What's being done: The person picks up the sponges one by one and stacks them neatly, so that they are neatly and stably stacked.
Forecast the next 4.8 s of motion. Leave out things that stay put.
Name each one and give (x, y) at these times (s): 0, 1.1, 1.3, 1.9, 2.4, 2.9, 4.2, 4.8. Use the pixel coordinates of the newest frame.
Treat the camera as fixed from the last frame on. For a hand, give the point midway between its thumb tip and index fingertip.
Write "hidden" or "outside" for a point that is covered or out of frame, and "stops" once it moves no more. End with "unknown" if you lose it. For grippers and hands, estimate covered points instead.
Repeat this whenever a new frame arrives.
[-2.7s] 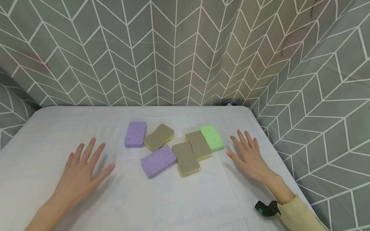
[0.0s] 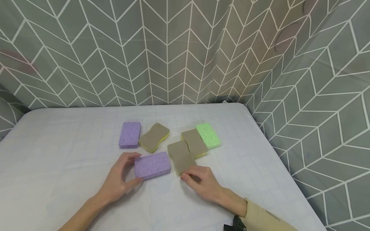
purple sponge: (153, 166) (159, 174) (159, 174) (164, 177) (167, 176) stops
gray and yellow scrub sponge: (182, 157) (180, 148) (180, 147) stops
left hand: (139, 169) (144, 178) (144, 179) (149, 182) (151, 180) stops
right hand: (181, 180) (180, 173) (179, 172) (176, 175) (178, 175) (180, 174) (184, 167) (195, 157)

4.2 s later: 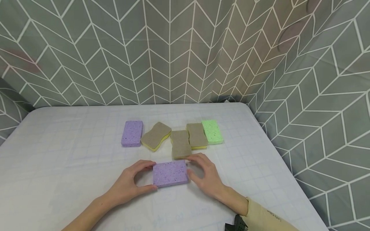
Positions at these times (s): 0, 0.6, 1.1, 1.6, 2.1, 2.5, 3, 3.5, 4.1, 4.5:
right hand: (186, 166) (197, 157) (202, 150) (199, 147) (197, 143) (199, 144) (200, 145) (202, 146) stops

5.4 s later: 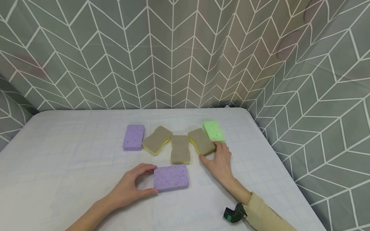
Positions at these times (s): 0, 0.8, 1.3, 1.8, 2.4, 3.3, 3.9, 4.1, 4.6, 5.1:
gray and yellow scrub sponge: (201, 142) (202, 141) (203, 140) (204, 138) (195, 143) (188, 149) (186, 150) (184, 152) (180, 157) (175, 163)
right hand: (205, 150) (206, 149) (207, 148) (208, 146) (203, 149) (197, 155) (197, 155) (196, 156) (193, 159) (189, 164)

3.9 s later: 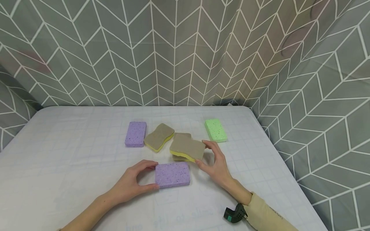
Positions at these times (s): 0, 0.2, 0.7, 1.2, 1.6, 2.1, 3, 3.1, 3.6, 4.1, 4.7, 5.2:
purple sponge: (173, 175) (173, 175) (173, 175) (173, 178) (173, 182) (173, 184) stops
gray and yellow scrub sponge: (187, 148) (185, 150) (181, 155) (177, 161) (174, 166) (173, 170) stops
right hand: (199, 153) (197, 154) (195, 157) (190, 162) (188, 165) (186, 169) (185, 170) (185, 170) (188, 164) (191, 160) (202, 148) (212, 142)

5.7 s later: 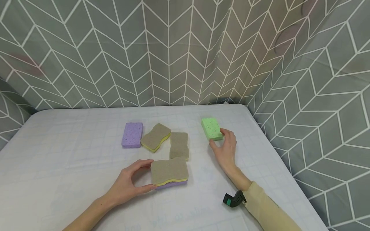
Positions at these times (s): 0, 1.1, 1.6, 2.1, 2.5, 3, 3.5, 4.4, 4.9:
green sponge: (212, 129) (213, 129) (212, 130) (211, 131) (209, 132) (207, 131) (205, 131) (202, 132) (200, 134)

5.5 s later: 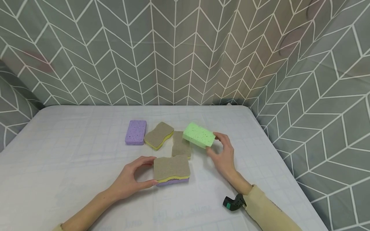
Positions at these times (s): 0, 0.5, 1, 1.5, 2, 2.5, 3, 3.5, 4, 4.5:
green sponge: (199, 135) (194, 139) (190, 143) (186, 147) (182, 151) (179, 156) (177, 158) (174, 162) (173, 164) (172, 164)
right hand: (209, 141) (205, 144) (201, 148) (198, 150) (195, 154) (192, 157) (190, 159) (188, 161) (186, 163) (185, 164)

